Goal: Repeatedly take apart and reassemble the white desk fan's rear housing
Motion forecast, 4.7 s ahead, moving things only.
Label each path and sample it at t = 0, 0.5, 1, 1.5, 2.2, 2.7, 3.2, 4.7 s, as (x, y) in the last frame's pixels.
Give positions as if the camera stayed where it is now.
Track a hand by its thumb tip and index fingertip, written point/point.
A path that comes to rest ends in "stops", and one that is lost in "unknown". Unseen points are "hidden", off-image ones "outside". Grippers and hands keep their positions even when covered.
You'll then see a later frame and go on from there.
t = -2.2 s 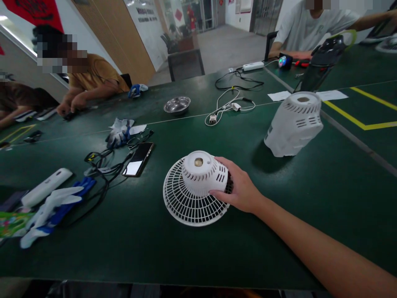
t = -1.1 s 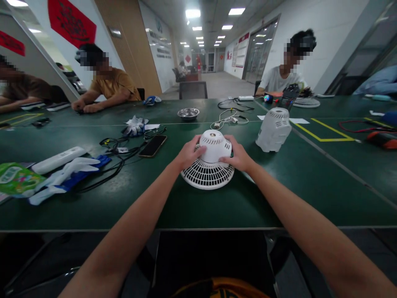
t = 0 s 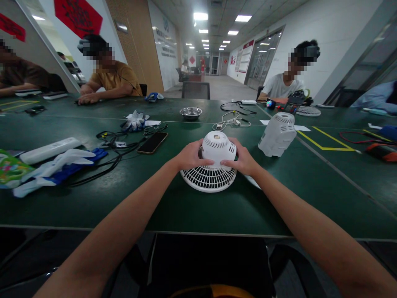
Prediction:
white round fan grille with motor: (209, 174) (211, 168) (211, 170) (212, 170) (211, 161) (218, 145) (219, 151) (212, 147)
white vented motor cover: (218, 148) (219, 145) (215, 149) (216, 148) (223, 142) (230, 147) (248, 138) (265, 146)
white vented motor cover: (285, 126) (285, 126) (285, 126) (285, 126) (285, 126) (285, 126) (285, 126) (305, 107)
stack of white motor covers: (278, 136) (278, 136) (278, 136) (278, 136) (278, 136) (278, 136) (278, 136) (288, 117)
left hand: (212, 163)/(213, 143) (211, 154)/(210, 138) (214, 166)/(212, 131) (216, 166)/(213, 133) (196, 137)/(196, 142) (204, 143)/(203, 141) (204, 145)/(202, 145) (199, 144)/(198, 144)
right hand: (222, 163)/(223, 139) (220, 158)/(227, 134) (224, 164)/(223, 135) (224, 165)/(223, 135) (225, 159)/(233, 130) (236, 143)/(227, 146) (249, 143)/(256, 130) (274, 128)/(296, 125)

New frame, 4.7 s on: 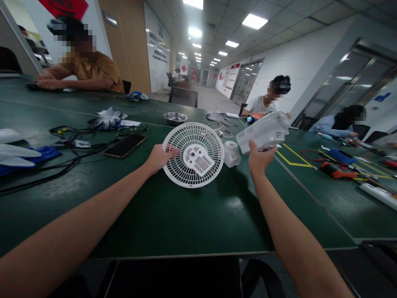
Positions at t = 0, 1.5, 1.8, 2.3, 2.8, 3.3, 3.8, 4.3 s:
white vented motor cover: (277, 127) (258, 134) (261, 135) (263, 135) (264, 136) (264, 134) (261, 134) (264, 129)
stack of white motor covers: (263, 133) (252, 143) (255, 143) (256, 145) (255, 146) (255, 144) (253, 143) (249, 147)
right hand: (251, 142)/(269, 141) (245, 149)/(261, 145) (247, 149)/(265, 145) (254, 145)/(270, 142) (255, 144)/(270, 143) (254, 144)/(272, 141) (253, 144)/(270, 140) (254, 142)/(277, 135)

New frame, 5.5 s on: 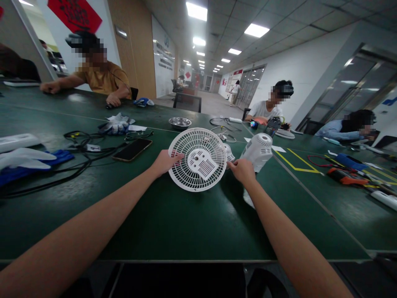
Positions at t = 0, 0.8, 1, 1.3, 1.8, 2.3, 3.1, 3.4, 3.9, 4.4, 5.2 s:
white round fan grille with motor: (197, 160) (201, 156) (194, 170) (192, 175) (193, 176) (193, 179) (192, 185) (192, 186) (192, 186) (191, 187) (190, 189)
white vented motor cover: (226, 154) (220, 153) (220, 153) (220, 153) (221, 153) (213, 148) (199, 155) (200, 156) (201, 157) stops
left hand: (184, 156)/(183, 157) (165, 138)/(178, 153) (178, 146)/(182, 159) (184, 155)/(183, 160) (185, 154)/(184, 148) (197, 176)/(199, 156) (196, 179)/(199, 149) (196, 180)/(199, 153) (196, 176)/(198, 157) stops
right hand: (226, 162)/(230, 169) (220, 158)/(225, 152) (212, 169)/(221, 155) (214, 168)/(218, 154) (222, 162)/(232, 149) (229, 152)/(228, 148) (211, 170)/(219, 151) (212, 172)/(217, 152) (211, 175)/(216, 153) (209, 175)/(213, 150) (206, 177)/(211, 150)

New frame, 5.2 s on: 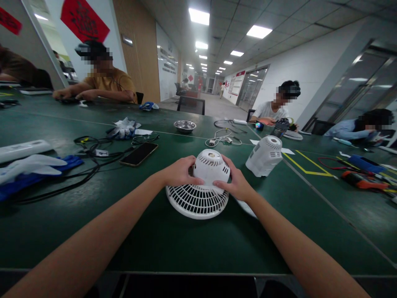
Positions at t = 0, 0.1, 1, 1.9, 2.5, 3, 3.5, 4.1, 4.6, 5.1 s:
white round fan grille with motor: (197, 195) (197, 195) (203, 190) (202, 189) (203, 180) stops
left hand: (203, 183)/(205, 163) (202, 183)/(205, 164) (207, 193)/(210, 149) (207, 192)/(209, 152) (194, 157)/(194, 152) (190, 156)/(191, 157) stops
right hand: (214, 183)/(219, 154) (214, 184)/(219, 155) (219, 190)/(218, 157) (216, 189)/(218, 158) (218, 176)/(226, 150) stops

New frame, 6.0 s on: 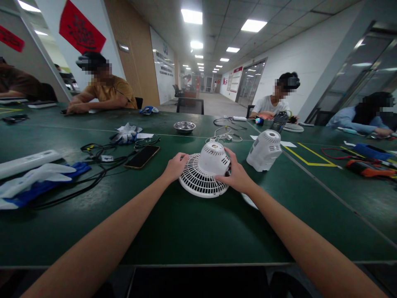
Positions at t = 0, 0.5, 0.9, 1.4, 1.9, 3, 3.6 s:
white round fan grille with motor: (203, 176) (211, 159) (211, 164) (201, 159) stops
white vented motor cover: (214, 159) (222, 164) (232, 161) (240, 159) (243, 162) (243, 162) (255, 163)
stack of white motor covers: (264, 151) (264, 151) (264, 151) (264, 151) (265, 151) (246, 145) (264, 145)
left hand: (188, 155)/(189, 157) (187, 150)/(193, 154) (196, 159)/(194, 160) (189, 157)/(186, 158) stops
right hand: (217, 177)/(224, 148) (231, 157)/(223, 158) unknown

